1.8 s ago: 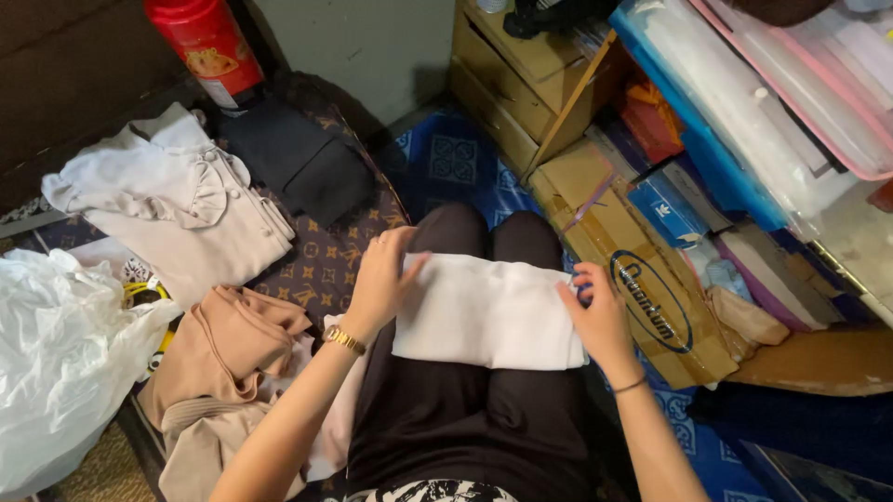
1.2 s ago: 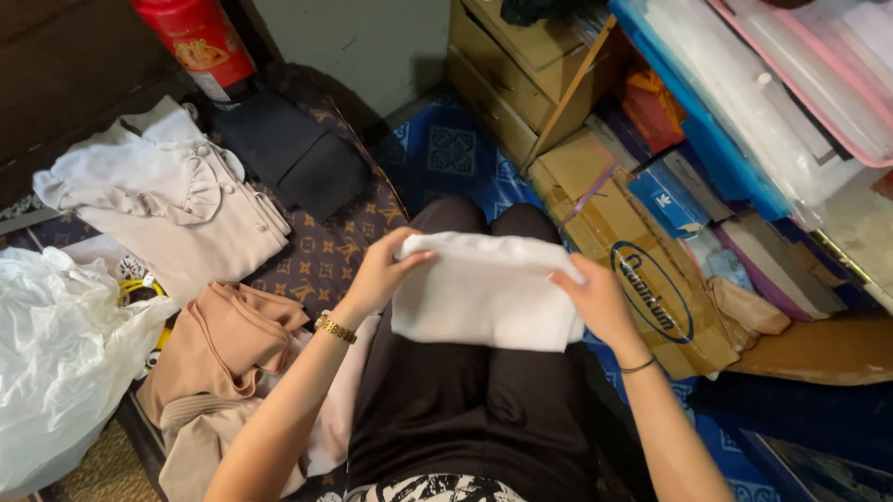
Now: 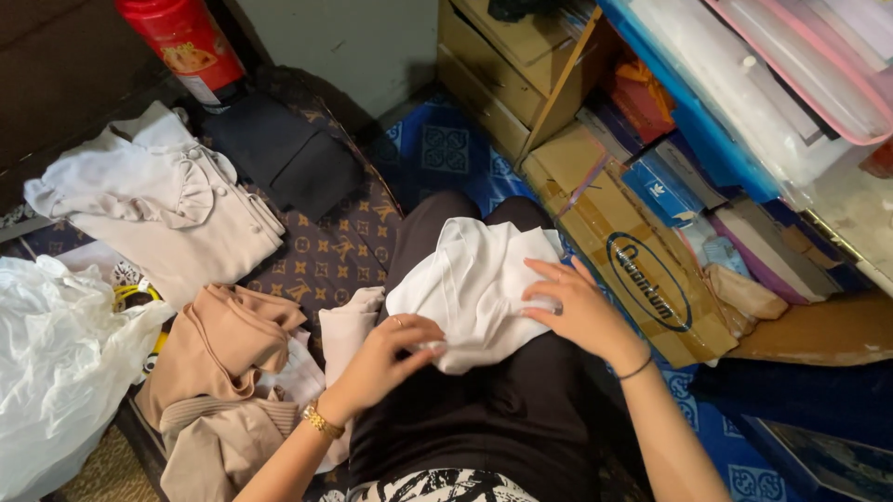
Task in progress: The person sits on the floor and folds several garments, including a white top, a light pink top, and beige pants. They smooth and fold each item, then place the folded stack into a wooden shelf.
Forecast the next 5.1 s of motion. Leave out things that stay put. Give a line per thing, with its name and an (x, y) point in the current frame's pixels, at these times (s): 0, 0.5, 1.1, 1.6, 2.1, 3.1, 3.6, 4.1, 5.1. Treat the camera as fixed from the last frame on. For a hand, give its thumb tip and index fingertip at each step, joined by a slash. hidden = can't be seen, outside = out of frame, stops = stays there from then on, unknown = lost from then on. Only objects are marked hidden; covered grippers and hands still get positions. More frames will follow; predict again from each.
white sheer garment: (477, 290) (474, 292) (472, 279) (472, 269) (522, 238) (472, 266) (475, 285) (479, 251) (439, 296)
left hand: (440, 351)/(447, 344) (373, 271)/(380, 267) (425, 314)/(417, 285) (458, 364)/(478, 312) (487, 310)/(480, 256) (460, 304)/(450, 273) (384, 275)/(402, 271) (260, 254)/(276, 229) (287, 353)/(298, 335)
right hand: (525, 315)/(524, 307) (513, 227)/(508, 220) (553, 296)/(570, 305) (571, 248)/(579, 247) (496, 272)/(513, 231) (479, 284)/(476, 282) (575, 248)/(549, 245) (685, 249)/(679, 227) (619, 361)/(608, 347)

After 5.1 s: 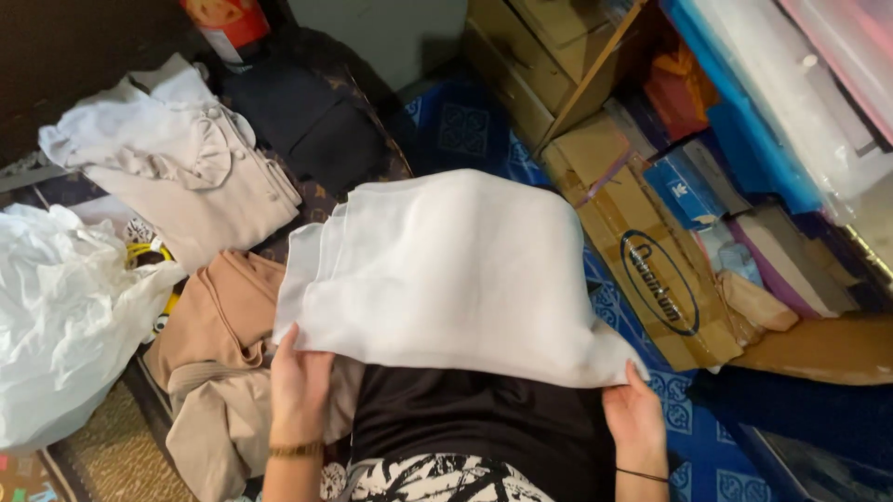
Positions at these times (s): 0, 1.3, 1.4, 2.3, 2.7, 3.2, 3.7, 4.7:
white sheer garment: (453, 279) (389, 271) (389, 270) (388, 270) (387, 259) (443, 253) (574, 220) (496, 342)
left hand: (297, 324)/(309, 307) (295, 321)/(292, 300) (291, 321)/(292, 304) (376, 371)/(367, 315) (348, 326)/(366, 300) (342, 255)/(374, 225) (417, 224)/(485, 212) (392, 411)/(432, 399)
right hand: (628, 360)/(618, 345) (411, 365)/(411, 306) (413, 372)/(406, 317) (454, 327)/(434, 316) (462, 291)/(434, 284) (589, 234)/(557, 226) (739, 252)/(712, 219) (583, 445)/(566, 418)

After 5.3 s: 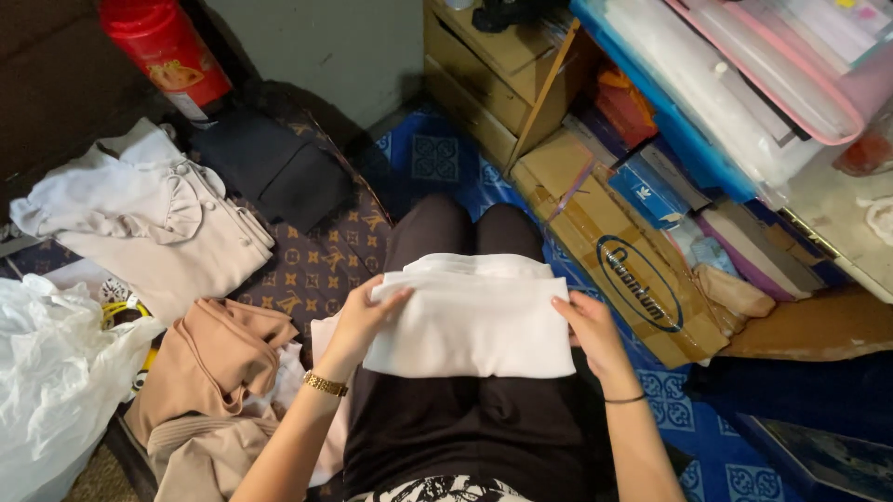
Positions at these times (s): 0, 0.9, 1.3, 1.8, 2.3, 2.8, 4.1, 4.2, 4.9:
white sheer garment: (472, 321) (482, 302) (485, 297) (483, 300) (462, 266) outside hidden outside outside
left hand: (419, 290)/(412, 282) (446, 300)/(421, 258) (470, 282)/(441, 227) (526, 280)/(537, 273) (514, 240)/(518, 233) outside unknown
right hand: (551, 299)/(548, 299) (526, 299)/(552, 309) (536, 296)/(538, 265) (530, 277)/(536, 266) (538, 246)/(554, 206) outside unknown

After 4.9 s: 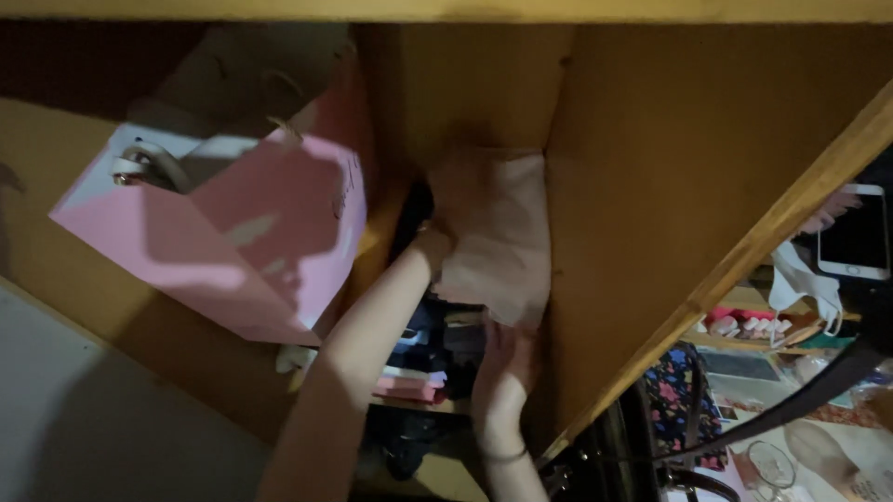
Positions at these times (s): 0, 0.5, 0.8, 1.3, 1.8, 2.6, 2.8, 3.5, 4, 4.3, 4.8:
white sheer garment: (495, 237) (493, 229) (493, 241) (520, 357) hidden hidden hidden hidden hidden hidden hidden
left hand: (476, 174)/(482, 162) (518, 203)/(502, 165) (506, 270)/(514, 227) outside outside outside outside outside outside outside outside
right hand: (525, 331)/(529, 302) (441, 457)/(440, 414) outside outside outside outside outside outside outside outside outside

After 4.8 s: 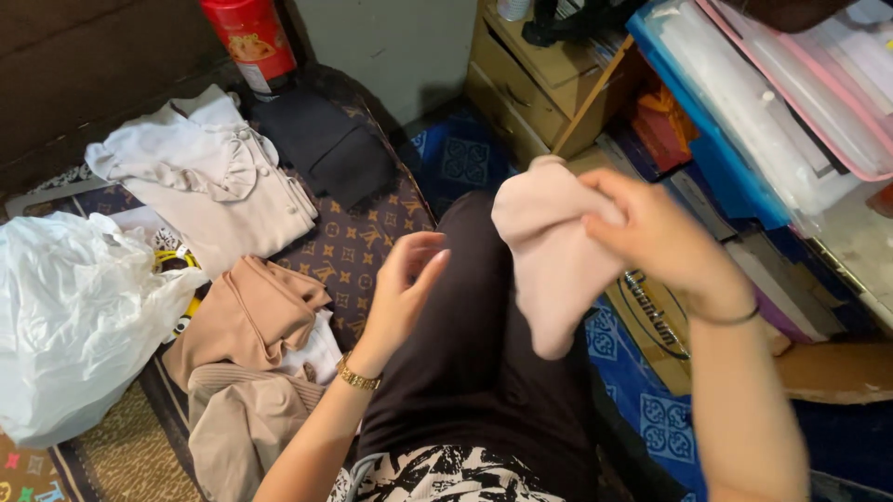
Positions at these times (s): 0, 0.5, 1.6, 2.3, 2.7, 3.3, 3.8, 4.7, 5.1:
light pink garment: (555, 251) (483, 303) (504, 286) (495, 307) (499, 301) (516, 248) (503, 320) (477, 299) (460, 303)
left hand: (447, 255)/(442, 234) (419, 253)/(471, 274) (416, 274)/(415, 283) (389, 337)/(387, 332) (405, 324)/(394, 333) (401, 237)/(405, 243) (405, 335)/(399, 322) (410, 266)/(444, 248) (404, 273)/(425, 275)
right hand: (580, 219)/(562, 190) (469, 381)/(450, 360) (610, 278)/(613, 268) (609, 387)/(614, 380) (585, 334)/(587, 330) (631, 279)/(642, 262) (610, 381)/(605, 361) (489, 297)/(485, 272) (507, 288)/(515, 275)

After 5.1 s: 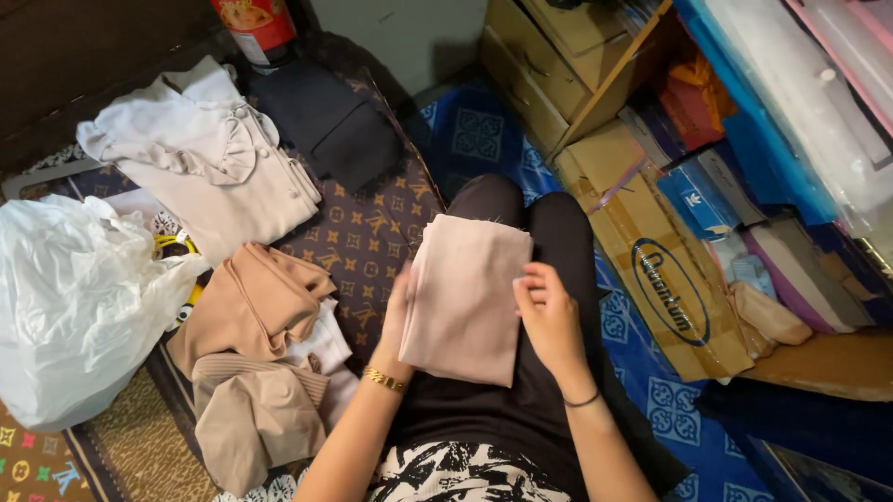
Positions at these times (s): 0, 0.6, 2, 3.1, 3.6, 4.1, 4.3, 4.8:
light pink garment: (467, 300) (466, 293) (436, 294) (406, 276) (360, 222) (347, 224) (348, 229) (343, 235)
tan peach garment: (253, 304) (253, 304) (253, 304) (253, 304) (253, 304) (253, 304) (253, 304) (243, 288)
left hand: (409, 265)/(431, 264) (515, 380)/(502, 315) (405, 333)/(404, 312) (398, 264)/(385, 260) (360, 223)/(340, 216) (324, 253)/(292, 229) (309, 287)/(218, 281) (209, 312)/(200, 295)
right hand: (517, 283)/(526, 269) (515, 297)/(526, 285) (434, 289)/(424, 258) (411, 284)/(426, 237) (387, 243)/(384, 221) (359, 261)/(357, 221) (331, 285)/(310, 257) (302, 276)/(304, 234)

